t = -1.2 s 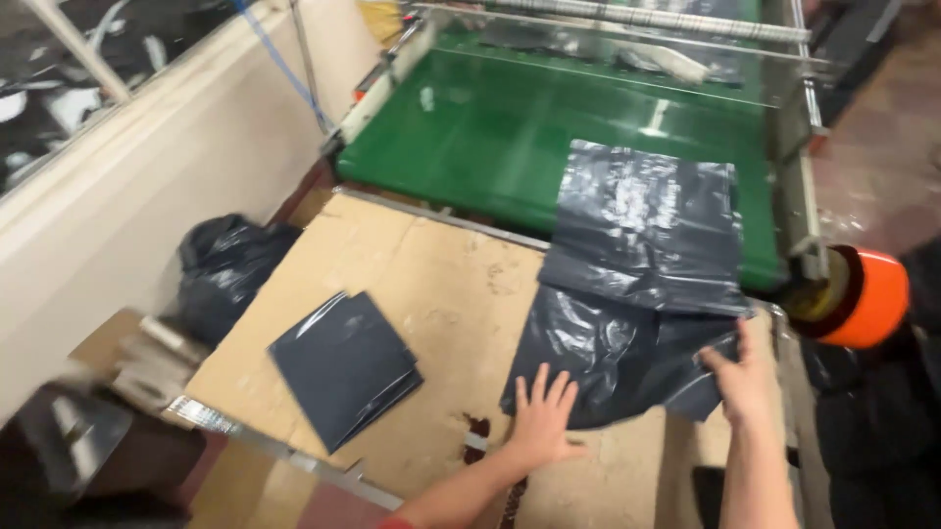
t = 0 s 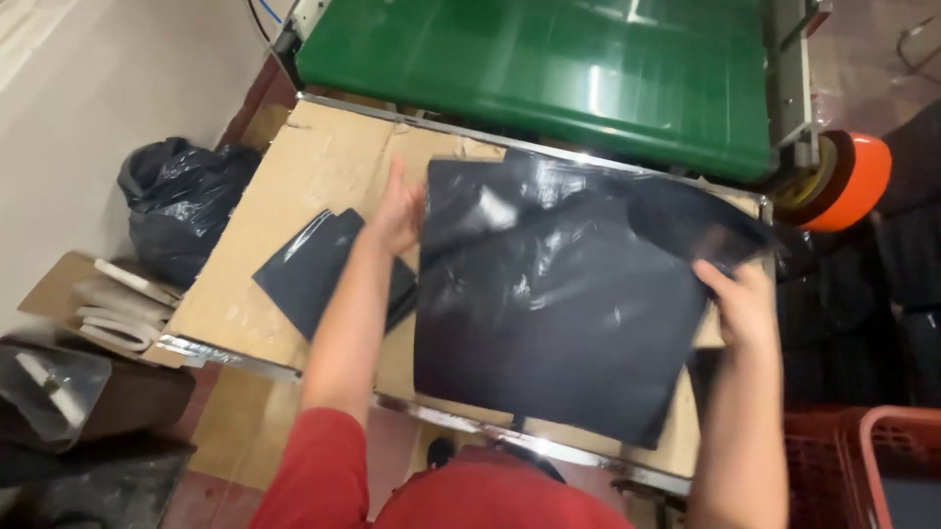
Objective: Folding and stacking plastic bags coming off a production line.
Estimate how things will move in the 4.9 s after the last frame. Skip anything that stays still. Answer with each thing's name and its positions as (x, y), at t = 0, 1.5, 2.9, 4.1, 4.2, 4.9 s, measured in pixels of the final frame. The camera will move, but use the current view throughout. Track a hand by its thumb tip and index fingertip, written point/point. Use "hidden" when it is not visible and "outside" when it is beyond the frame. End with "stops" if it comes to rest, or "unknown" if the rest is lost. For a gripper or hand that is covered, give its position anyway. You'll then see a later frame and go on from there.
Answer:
black plastic bag: (566, 294) (557, 311) (541, 331) (544, 338) (555, 337) (381, 266)
folded black plastic bags: (316, 275) (316, 275) (316, 275) (316, 275) (341, 281) (343, 286)
left hand: (408, 182)/(441, 211) (506, 232)/(521, 233) (504, 404)/(500, 401) (391, 255)/(394, 256) (321, 237)/(306, 229) (277, 227)/(278, 223)
right hand: (685, 264)/(695, 267) (632, 346)/(634, 336) (501, 412)/(504, 376) (583, 322)/(587, 325) (589, 327)/(595, 327) (418, 245)/(417, 238)

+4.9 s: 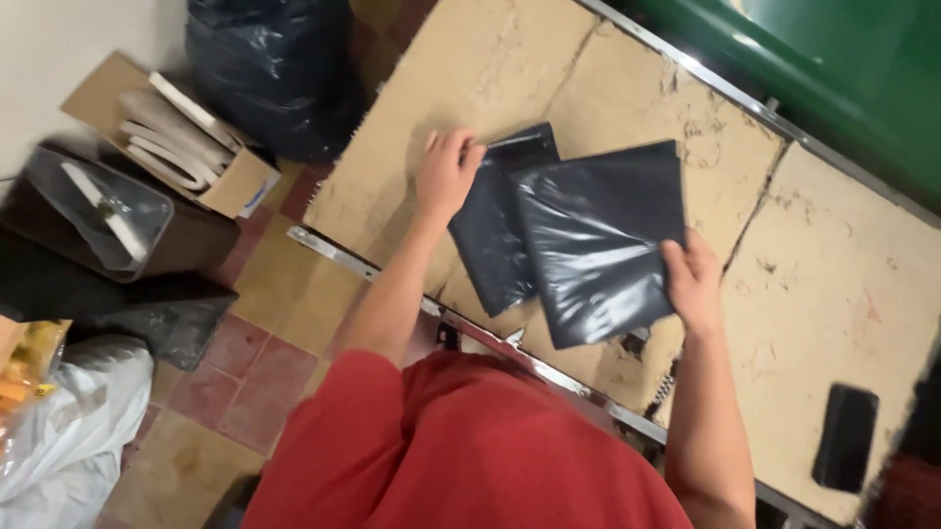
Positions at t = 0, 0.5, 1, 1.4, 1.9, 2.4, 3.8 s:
black plastic bag: (603, 242) (512, 209) (533, 209) (583, 274) outside outside hidden
left hand: (477, 149)/(475, 141) (456, 163)/(442, 145) (506, 190)/(478, 140) (568, 235)/(579, 204) (733, 372)/(745, 345) (790, 433)/(792, 425) (501, 247)/(498, 245)
right hand: (668, 239)/(665, 227) (552, 211)/(566, 185) (464, 316)/(463, 268) (599, 285)/(658, 245) outside outside (708, 305)/(746, 300)

